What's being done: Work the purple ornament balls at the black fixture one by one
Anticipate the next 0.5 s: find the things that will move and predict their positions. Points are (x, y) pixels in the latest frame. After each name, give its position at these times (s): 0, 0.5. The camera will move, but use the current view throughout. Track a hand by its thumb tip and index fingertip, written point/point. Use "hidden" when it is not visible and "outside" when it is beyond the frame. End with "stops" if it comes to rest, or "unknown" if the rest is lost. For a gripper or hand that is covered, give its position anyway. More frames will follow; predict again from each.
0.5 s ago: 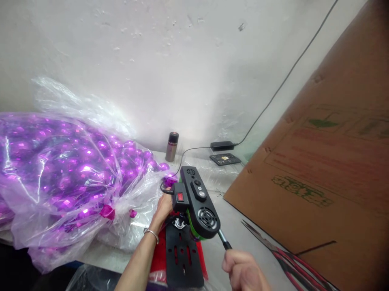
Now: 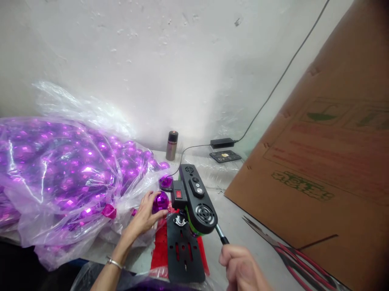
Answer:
left hand: (162, 209)/(159, 195) (163, 196)/(154, 192)

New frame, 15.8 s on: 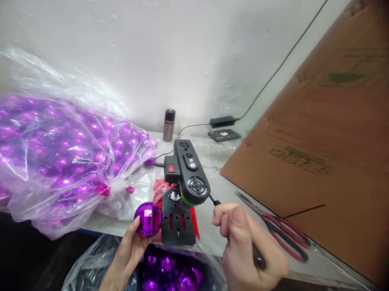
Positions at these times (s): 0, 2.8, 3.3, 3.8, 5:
purple faceted ornament ball: (148, 219) (181, 220) (181, 220) (181, 219) hidden
metal press lever with black grip: (217, 205) hidden hidden (217, 215) hidden
left hand: (141, 214)/(145, 211) (182, 231)/(175, 203) (182, 230)/(176, 203) (182, 228)/(176, 202) (167, 192)/(165, 178)

